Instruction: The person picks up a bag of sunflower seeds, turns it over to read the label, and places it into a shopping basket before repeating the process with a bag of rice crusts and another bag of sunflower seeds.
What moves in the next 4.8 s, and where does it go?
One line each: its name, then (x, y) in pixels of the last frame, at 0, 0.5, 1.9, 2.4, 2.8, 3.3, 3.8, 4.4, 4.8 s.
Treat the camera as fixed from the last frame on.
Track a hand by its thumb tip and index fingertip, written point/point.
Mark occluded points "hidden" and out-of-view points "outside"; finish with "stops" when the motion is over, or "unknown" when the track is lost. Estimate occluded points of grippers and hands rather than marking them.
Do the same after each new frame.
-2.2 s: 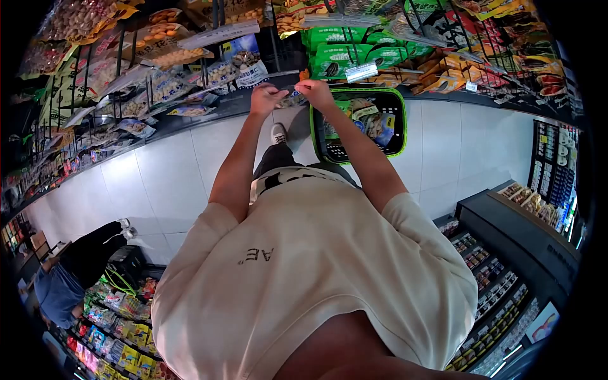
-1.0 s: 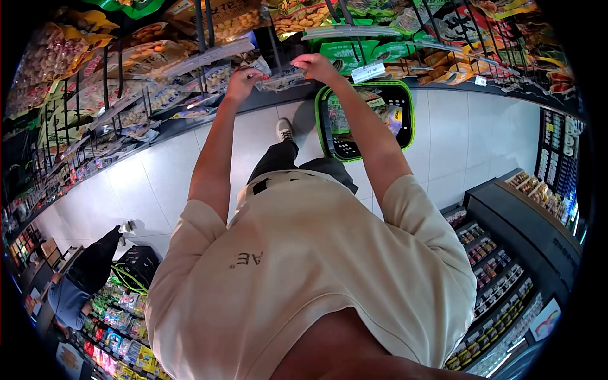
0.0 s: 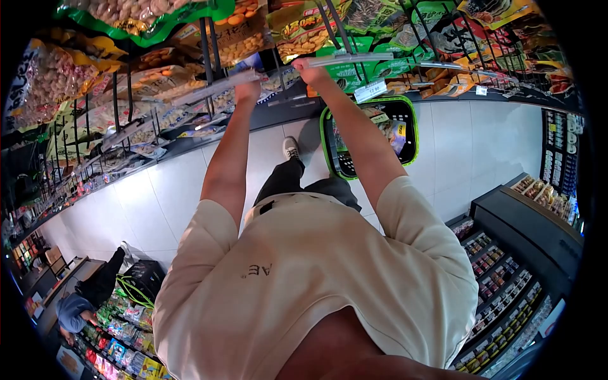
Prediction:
clear and blue bag of nuts: (274, 85) (273, 73) stops
green bag of sunflower seeds: (340, 135) (340, 135) (340, 135) (340, 135) (340, 135) (340, 135) (340, 135) (340, 135) (357, 126)
left hand: (260, 75)/(262, 75) (251, 98)/(253, 89) (312, 183)/(311, 183) (298, 184)/(297, 185) (293, 180)/(292, 179) (303, 192)/(303, 192) (353, 184)/(352, 185) (352, 153)/(348, 151) (343, 143)/(333, 136)
right hand: (296, 62)/(294, 61) (341, 97)/(338, 92) (404, 210)/(400, 210) (397, 210)/(395, 210) (396, 209)/(393, 208) (407, 191)/(405, 191) (416, 166)/(414, 171) (370, 143)/(371, 142) (352, 143)/(353, 142)

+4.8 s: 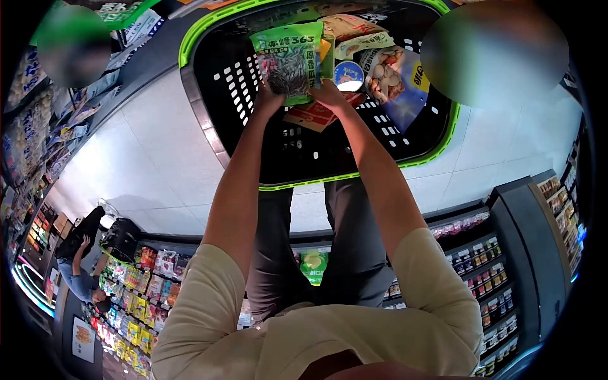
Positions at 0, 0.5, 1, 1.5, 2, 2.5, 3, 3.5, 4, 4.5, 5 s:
green bag of sunflower seeds: (288, 65) (301, 111) outside hidden hidden hidden hidden hidden hidden hidden hidden
left hand: (283, 93)/(265, 77) (298, 130)/(294, 137) unknown
right hand: (305, 90)/(313, 86) (333, 128)/(334, 117) outside unknown

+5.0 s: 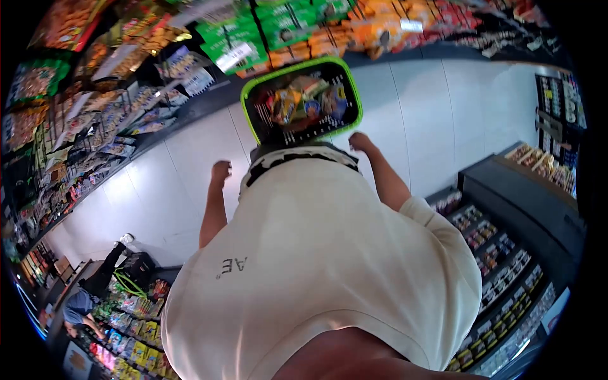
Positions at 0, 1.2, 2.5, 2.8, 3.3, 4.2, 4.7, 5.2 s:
purple and yellow snack bag: (334, 100) (334, 100) (334, 100) (334, 100) (334, 100) (335, 99) (337, 96) (356, 111)
left hand: (231, 167)/(231, 164) (251, 176)/(252, 175) (246, 193)/(248, 192) (249, 191)/(251, 190) (282, 184)/(283, 184) (337, 103)/(335, 100) (335, 108)/(325, 101) (344, 111)/(345, 96)
right hand: (348, 141)/(350, 144) (354, 153)/(354, 154) (356, 169)/(356, 169) (361, 166)/(360, 166) (377, 146)/(375, 148) (339, 110)/(341, 112) (347, 107)/(347, 107) (384, 117)/(385, 118)

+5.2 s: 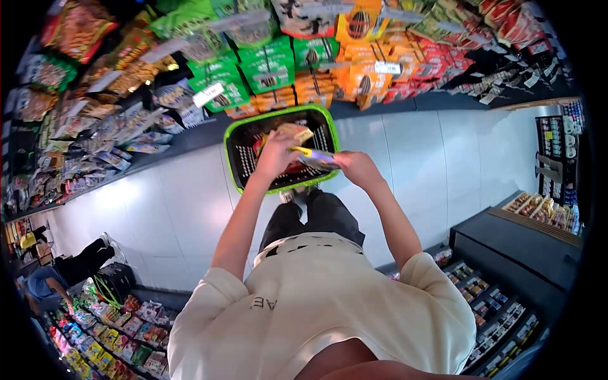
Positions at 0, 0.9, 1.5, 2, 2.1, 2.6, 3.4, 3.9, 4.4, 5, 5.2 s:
purple and yellow snack bag: (315, 157) (277, 187) (268, 169) (271, 174) (264, 177) (215, 194) (156, 209) (131, 206) (112, 201) (106, 186) (108, 180)
left hand: (296, 154)/(297, 139) (245, 195)/(246, 189) (225, 184)/(229, 175) (237, 193)/(238, 188) (233, 196)/(234, 191) (182, 214)/(184, 209) (131, 227)/(132, 223) (111, 221)/(111, 218) (96, 213)/(95, 211) (89, 195)/(89, 192) (91, 186)/(92, 184)
right hand: (338, 162)/(340, 163) (303, 201)/(302, 194) (301, 179)/(300, 165) (295, 173)/(294, 166) (287, 173)/(287, 166) (220, 200)/(222, 188) (153, 223)/(156, 214) (123, 210)/(123, 203) (103, 201)/(104, 196) (98, 187)/(100, 185) (103, 180)/(105, 178)

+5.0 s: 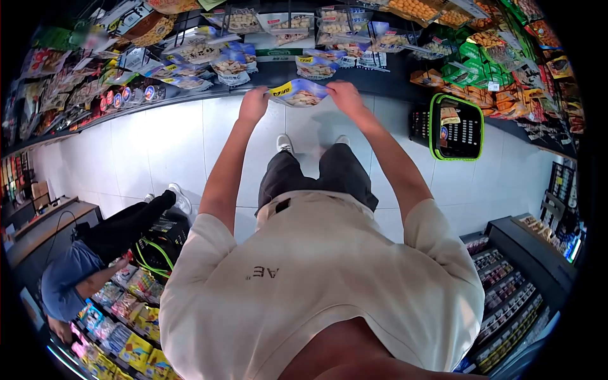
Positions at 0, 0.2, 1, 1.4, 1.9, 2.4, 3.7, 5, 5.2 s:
purple and yellow snack bag: (298, 93) (284, 86) (269, 64) (269, 62) (269, 62) (269, 62) (269, 62) hidden hidden
left hand: (269, 95)/(267, 91) (256, 84)/(255, 81) (250, 62)/(249, 61) (250, 60)/(247, 55) (253, 138)/(251, 136) (241, 153)/(243, 153) (343, 155)/(340, 155) (435, 122)/(432, 123) (432, 123)/(430, 125)
right hand: (328, 90)/(327, 87) (309, 81)/(309, 80) (288, 59)/(288, 58) (290, 60)/(290, 52) (323, 122)/(325, 120) (364, 166)/(360, 164) (413, 217)/(410, 214) (471, 192)/(468, 191) (474, 184)/(471, 184)

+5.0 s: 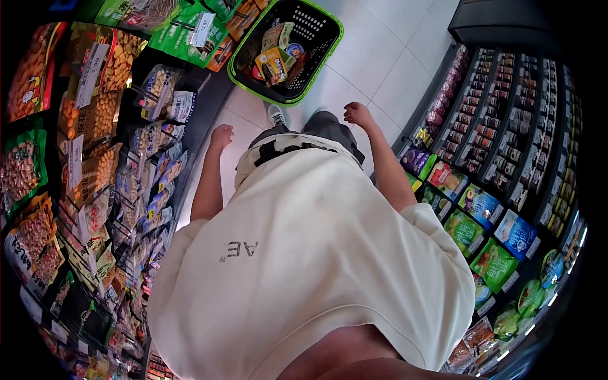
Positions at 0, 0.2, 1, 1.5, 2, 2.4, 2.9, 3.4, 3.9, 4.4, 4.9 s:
red and tan bag of sunflower seeds: (295, 71) (295, 71) (295, 71) (295, 71) (295, 71) (298, 71) (301, 66) (327, 26) (328, 4) outside outside
left hand: (230, 129)/(233, 129) (230, 134)/(233, 134) (281, 112)/(283, 113) (297, 121)/(298, 122) (304, 94)/(302, 91) (296, 74)/(292, 67) (298, 71)/(293, 65) (333, 17)/(328, 15) outside outside outside
right hand: (346, 108)/(344, 108) (342, 95)/(340, 95) (351, 57)/(349, 61) (350, 50)/(348, 53) (329, 47)/(327, 43) (304, 60)/(295, 56) (308, 46)/(301, 48) outside outside outside outside

